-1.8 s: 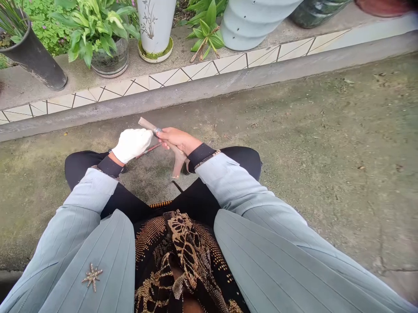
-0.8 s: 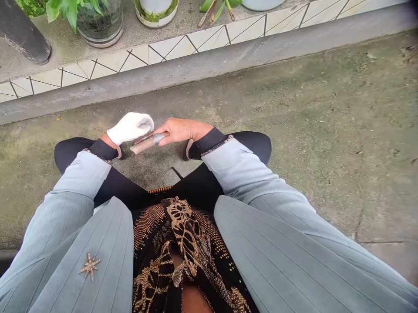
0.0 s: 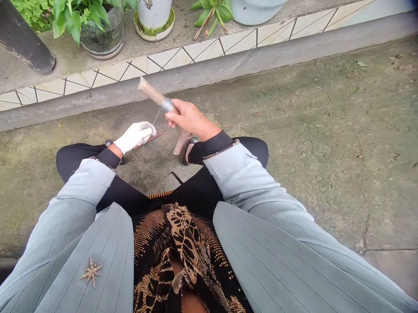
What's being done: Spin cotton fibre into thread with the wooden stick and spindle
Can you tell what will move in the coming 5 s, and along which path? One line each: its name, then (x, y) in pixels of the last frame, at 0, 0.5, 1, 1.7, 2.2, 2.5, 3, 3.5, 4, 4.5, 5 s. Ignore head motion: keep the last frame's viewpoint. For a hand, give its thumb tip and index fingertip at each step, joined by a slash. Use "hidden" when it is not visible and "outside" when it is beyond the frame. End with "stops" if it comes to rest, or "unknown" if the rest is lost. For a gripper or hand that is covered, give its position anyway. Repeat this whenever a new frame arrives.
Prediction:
forked wooden stick wound with grey thread: (174, 113) (161, 143) (171, 116) (169, 144) (170, 123) (167, 119) (173, 113) (171, 117) (172, 119) (168, 127) (172, 115)
thin reddish spindle: (150, 139) (148, 141) (138, 149) (138, 149) (140, 145) (140, 146) (139, 149) (138, 148) (141, 155) (135, 151) (141, 152)
left hand: (155, 132)/(153, 135) (147, 134)/(146, 137) (156, 142)/(156, 146) (149, 137)/(150, 141) (150, 124)/(147, 126) (153, 125)/(154, 127) (150, 134)/(153, 137) (145, 125)/(148, 129) (161, 151)/(157, 155) (143, 123)/(141, 127) (157, 149)/(153, 153)
right hand: (160, 117)/(161, 113) (157, 151)/(153, 149) (164, 119)/(165, 112) (170, 149)/(165, 151) (161, 131)/(151, 126) (154, 121)/(155, 119) (168, 117)/(165, 112) (162, 125)/(155, 121) (167, 122)/(168, 121) (161, 135)/(162, 134) (167, 119)/(168, 116)

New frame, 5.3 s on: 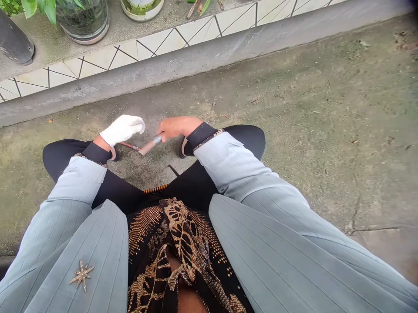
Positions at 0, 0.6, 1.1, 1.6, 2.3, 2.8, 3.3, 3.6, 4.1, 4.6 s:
forked wooden stick wound with grey thread: (163, 136) (169, 99) (161, 137) (170, 96) (160, 138) (166, 102) (161, 115) (158, 123) (163, 109) (161, 135)
thin reddish spindle: (131, 146) (133, 148) (129, 149) (134, 148) (131, 150) (135, 151) (134, 151) (134, 151) (137, 151) (138, 151)
left hand: (141, 129)/(140, 135) (157, 139)/(152, 144) (141, 123)/(140, 129) (154, 135)/(149, 140) (142, 123)/(139, 128) (154, 138)/(149, 143) (148, 131)/(142, 135) (148, 121)/(141, 128) (152, 131)/(147, 136) (147, 126)/(142, 131)
right hand: (165, 141)/(162, 141) (160, 103)/(162, 105) (163, 143)/(161, 145) (157, 100)/(166, 101) (161, 143)/(160, 143) (159, 108)/(161, 106) unknown

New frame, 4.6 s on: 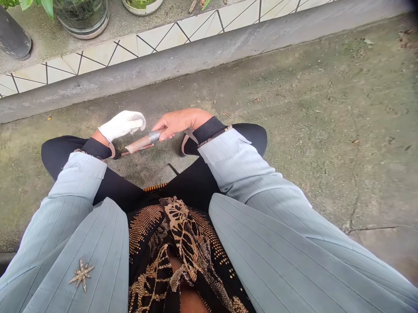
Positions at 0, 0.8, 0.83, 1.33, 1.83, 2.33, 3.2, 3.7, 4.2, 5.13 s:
forked wooden stick wound with grey thread: (161, 133) (163, 131) (163, 132) (173, 87) (163, 131) (175, 84) (161, 129) (165, 112) (164, 118) (163, 124)
thin reddish spindle: (138, 150) (139, 153) (139, 153) (141, 150) (143, 149) (144, 147) (144, 149) (149, 145) (150, 144) (153, 144)
left hand: (147, 124)/(142, 129) (147, 119)/(141, 125) (146, 120)/(141, 125) (156, 119)/(149, 128) (147, 123)/(141, 127) (155, 124)/(146, 129) (148, 119)/(141, 125) (152, 124)/(145, 129) unknown
right hand: (159, 142)/(158, 142) (159, 138)/(164, 138) (158, 140)/(164, 140) (158, 86)/(170, 94) (160, 138)/(164, 138) (161, 74)/(174, 87) (150, 134)/(158, 134) (158, 118)/(164, 117) (153, 126)/(158, 126) (154, 132)/(160, 131)

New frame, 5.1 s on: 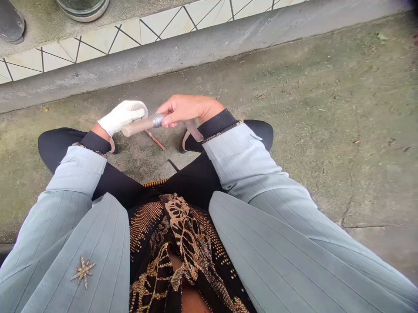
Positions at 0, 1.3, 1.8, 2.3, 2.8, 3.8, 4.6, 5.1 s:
forked wooden stick wound with grey thread: (165, 118) (166, 104) (166, 89) (161, 62) (160, 96) (165, 123) (180, 81) (176, 75)
thin reddish spindle: (154, 139) (155, 132) (155, 132) (147, 115) (153, 113) (156, 115) (155, 116) (157, 106)
left hand: (149, 113)/(144, 118) (148, 107)/(141, 117) (143, 110)/(142, 115) (137, 90)/(133, 101) (142, 114)/(139, 119) (140, 118)/(139, 122) (159, 107)/(152, 116) (158, 109)/(157, 117)
right hand: (155, 127)/(162, 126) (151, 113)/(162, 113) (159, 99)/(166, 100) (144, 67)/(158, 74) (154, 104)/(160, 104) (158, 130)/(165, 125) (168, 63)/(176, 86) (161, 52)/(172, 75)

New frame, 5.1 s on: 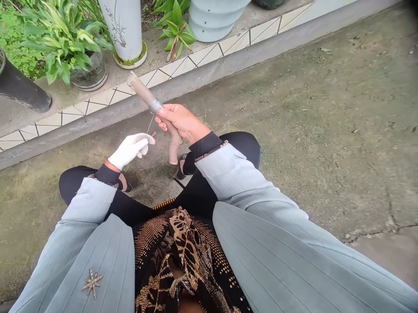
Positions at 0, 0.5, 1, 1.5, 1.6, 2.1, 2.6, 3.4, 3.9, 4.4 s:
forked wooden stick wound with grey thread: (162, 115) (162, 116) (172, 111) (174, 109) (173, 109) (169, 112) (165, 116) (171, 112) stops
thin reddish spindle: (152, 137) (151, 146) (152, 146) (154, 146) (152, 146) (150, 146) (150, 145) (145, 150) (145, 150) (146, 146)
left hand: (153, 140)/(153, 145) (146, 135)/(150, 139) (158, 135)/(160, 141) (153, 130)/(152, 126) (151, 130)/(152, 127) (151, 125)/(151, 129) (152, 119)/(148, 128) (146, 132)/(150, 132) (148, 134)/(149, 134) (146, 130)/(147, 132)
right hand: (147, 104)/(159, 115) (145, 111)/(161, 117) (161, 97)/(166, 111) (163, 94)/(167, 108) (161, 95)/(167, 109) (156, 103)/(166, 115) (150, 117)/(156, 118) (160, 116)/(164, 116) (160, 114)/(164, 112) (158, 114)/(163, 112)

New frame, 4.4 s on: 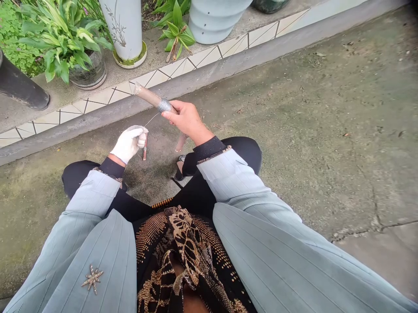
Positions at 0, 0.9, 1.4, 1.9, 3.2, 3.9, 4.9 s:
forked wooden stick wound with grey thread: (171, 111) (165, 145) (168, 142) (165, 128) (167, 120) (179, 103) (177, 114)
thin reddish spindle: (145, 146) (132, 157) hidden hidden (136, 157) (143, 158) (138, 158)
left hand: (145, 131)/(146, 132) (148, 141)/(150, 143) (153, 138)/(152, 139) (155, 130)/(151, 131) (159, 141)/(156, 146) (150, 139)/(153, 132) (154, 141)/(155, 141)
right hand: (158, 114)/(162, 112) (164, 153)/(165, 152) (164, 153)/(159, 150) (157, 134)/(151, 130) (151, 115)/(164, 124) (172, 94)/(173, 109) (170, 117)/(172, 115)

